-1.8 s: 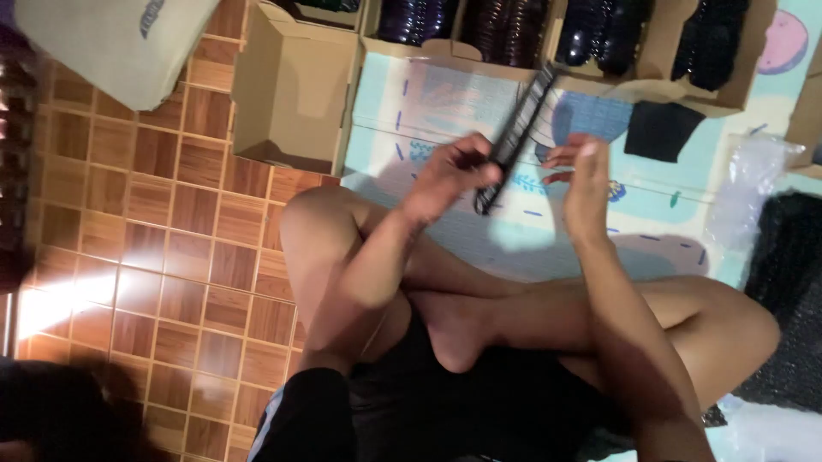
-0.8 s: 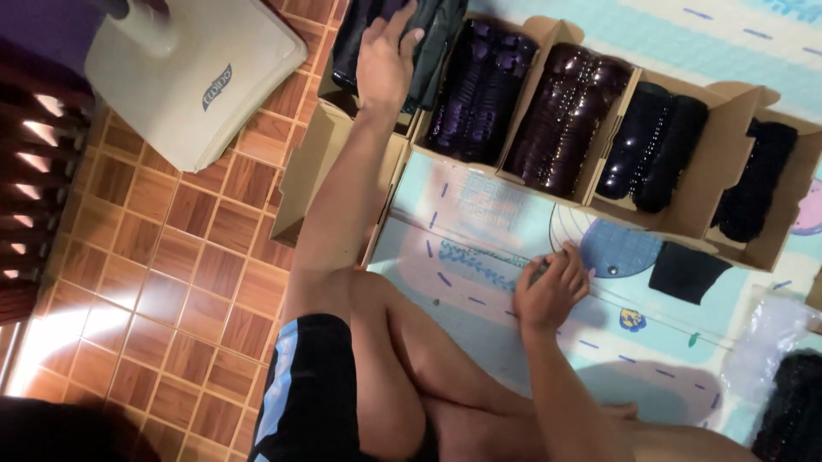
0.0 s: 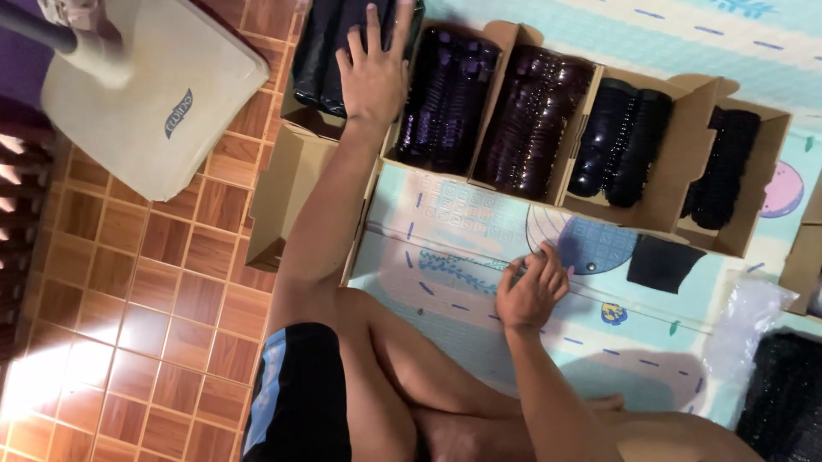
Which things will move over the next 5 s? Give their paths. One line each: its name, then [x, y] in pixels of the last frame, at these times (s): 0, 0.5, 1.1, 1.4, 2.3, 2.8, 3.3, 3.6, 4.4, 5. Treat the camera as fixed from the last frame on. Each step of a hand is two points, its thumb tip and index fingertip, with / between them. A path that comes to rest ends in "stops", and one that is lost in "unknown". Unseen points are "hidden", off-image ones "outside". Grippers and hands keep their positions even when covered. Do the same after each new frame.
black plastic-wrapped packet: [375, 46] [375, 51] [393, 110] [393, 110] [393, 110] [393, 110] [393, 110] [393, 110] hidden hidden
black rectangular sunglasses: hidden hidden hidden hidden [605, 186] [605, 192] [615, 191] [645, 227] [533, 355] [551, 372]
left hand: [402, 64]/[405, 5] [403, 80]/[408, 15] [502, 245]/[508, 235] [514, 264]/[525, 246] [524, 269]/[531, 242] [525, 269]/[531, 243] [524, 268]/[532, 243] [522, 269]/[530, 244] [513, 365]/[520, 331] [507, 404]/[527, 348]
right hand: [520, 264]/[524, 264] [521, 263]/[526, 264] [522, 264]/[528, 266] [537, 268]/[537, 266] [621, 202]/[613, 172] [623, 209]/[617, 184] [633, 211]/[628, 193] [657, 249]/[650, 241] [535, 373]/[552, 347] [565, 387]/[587, 356]

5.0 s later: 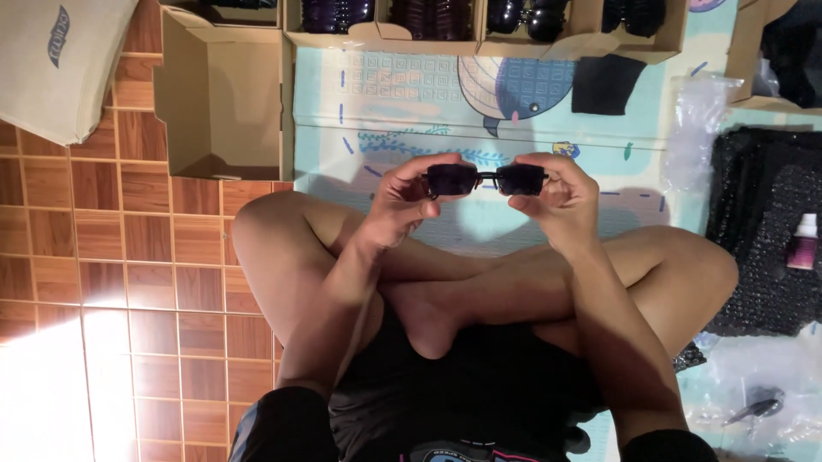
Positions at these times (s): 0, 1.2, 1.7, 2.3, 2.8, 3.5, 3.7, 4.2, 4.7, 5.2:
black rectangular sunglasses: [487, 178] [491, 213] [494, 189] [482, 172] [478, 178] [510, 161] [505, 171] [484, 203] [482, 172] [483, 162]
left hand: [443, 210]/[454, 154] [440, 236]/[483, 197] [440, 198]/[450, 167] [437, 174]/[450, 145] [471, 180]/[472, 174] [406, 152]/[476, 144] [406, 136]/[464, 146] [450, 173]/[466, 189] [425, 154]/[454, 157] [411, 143]/[454, 157]
right hand: [508, 196]/[522, 158] [515, 235]/[507, 197] [512, 216]/[513, 178] [498, 196]/[517, 162] [485, 192]/[489, 181] [522, 165]/[512, 163] [513, 175]/[506, 173] [510, 195]/[485, 197] [527, 192]/[507, 194] [542, 169]/[527, 180]

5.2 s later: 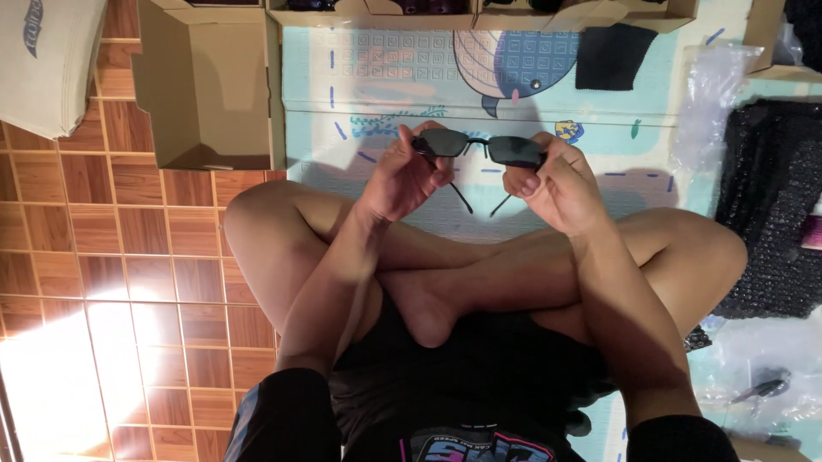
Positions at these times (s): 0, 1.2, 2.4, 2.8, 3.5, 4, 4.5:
black rectangular sunglasses: [478, 145] [494, 167] [488, 171] [493, 173] [476, 138] [493, 183] [506, 198]
left hand: [401, 127]/[448, 140] [435, 163]/[447, 174] [483, 179]/[482, 183] [485, 180]/[487, 180] [466, 160]/[442, 112] [475, 212]/[467, 167] [484, 224]/[477, 175]
right hand: [541, 151]/[524, 163] [533, 146]/[534, 177] [496, 167]/[506, 118] [513, 145]/[519, 140] [535, 150]/[528, 151] [576, 184]/[501, 162] [588, 213]/[534, 178]

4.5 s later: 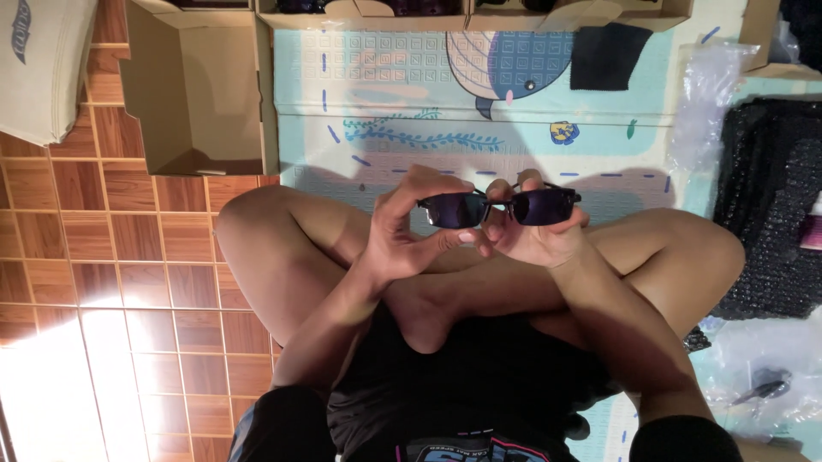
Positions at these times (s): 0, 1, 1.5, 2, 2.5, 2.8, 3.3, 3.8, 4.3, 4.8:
black rectangular sunglasses: [498, 207] [455, 182] [458, 203] [482, 211] [465, 191] [460, 193] [468, 201] [476, 200] [472, 177] [467, 186]
left hand: [476, 234]/[467, 184] [439, 210]/[423, 169] [434, 219]/[429, 180] [466, 231]/[458, 193] [434, 199]/[438, 172] [428, 197]/[438, 170] [437, 210]/[439, 176] [470, 222]/[464, 179] [458, 192]/[424, 149] [450, 185]/[434, 151]
right hand: [582, 221]/[527, 186] [523, 222]/[453, 207] [507, 234]/[508, 188] [485, 227]/[493, 189] [522, 216]/[528, 191] [510, 224]/[522, 197] [493, 225]/[522, 205] [466, 206]/[468, 181] [478, 189]/[476, 182] [469, 188]/[458, 198]

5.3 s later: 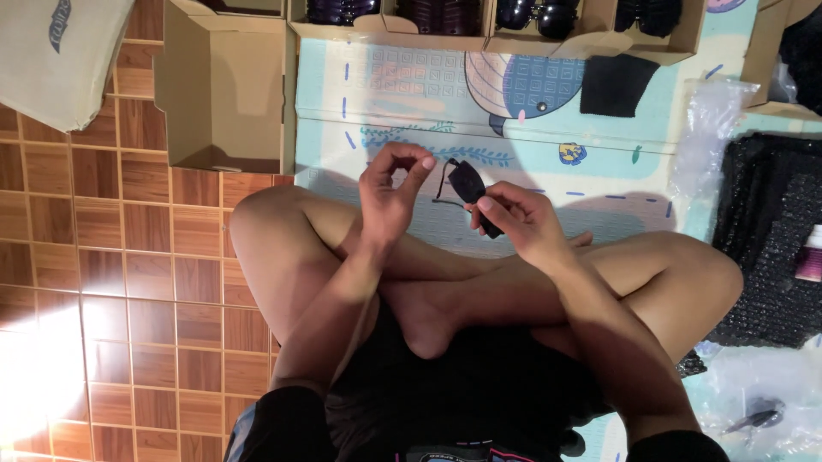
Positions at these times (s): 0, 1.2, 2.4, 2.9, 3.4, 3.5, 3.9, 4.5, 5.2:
black rectangular sunglasses: [478, 200] [480, 186] [468, 206] [475, 216] [477, 185] [485, 173] [480, 160] stops
left hand: [431, 158]/[426, 154] [471, 201]/[445, 137] [464, 204]/[472, 211] [480, 230]/[484, 219] [477, 202]/[477, 193] [469, 182]/[474, 161] [456, 169]/[448, 143] [430, 155]/[424, 181] [438, 161]/[426, 188]
right hand: [481, 200]/[473, 215] [484, 201]/[487, 179] [485, 218]/[487, 183] [490, 204]/[497, 174] [479, 193]/[498, 157] [497, 182]/[511, 150] [511, 170]/[523, 147] [522, 168]/[521, 151] [538, 163]/[529, 137]

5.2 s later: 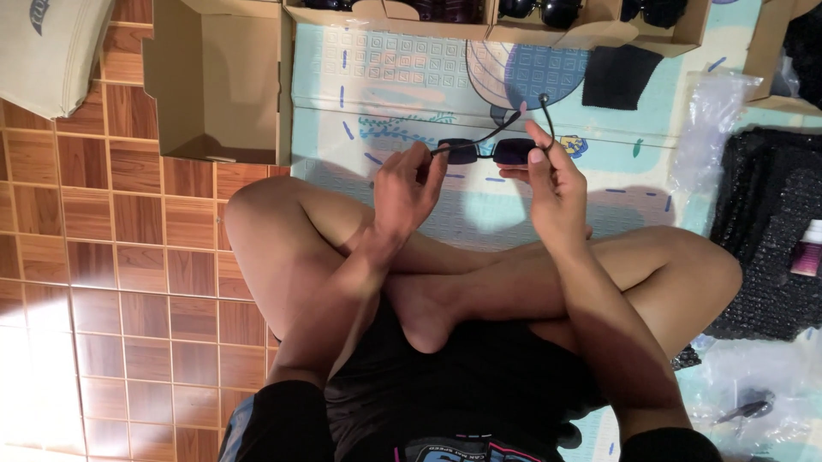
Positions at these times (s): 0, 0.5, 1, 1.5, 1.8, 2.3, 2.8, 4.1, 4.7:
black rectangular sunglasses: [485, 150] [481, 137] [458, 149] [487, 179] [491, 180] [493, 173] [460, 135] [473, 152] [477, 150]
left hand: [439, 152]/[426, 180] [435, 131]/[442, 143] [461, 152]/[466, 136] [477, 176]/[492, 159] [482, 184]/[498, 166] [486, 185]/[496, 164] [460, 153]/[462, 140] [468, 155]/[479, 154] [477, 166]/[480, 154]
right hand: [541, 156]/[532, 129] [536, 158]/[513, 150] [497, 178]/[490, 173] [494, 181]/[496, 177] [497, 172]/[517, 193] [578, 131]/[546, 167] [525, 166]/[506, 149] [574, 129]/[580, 129] [490, 173]/[488, 167]

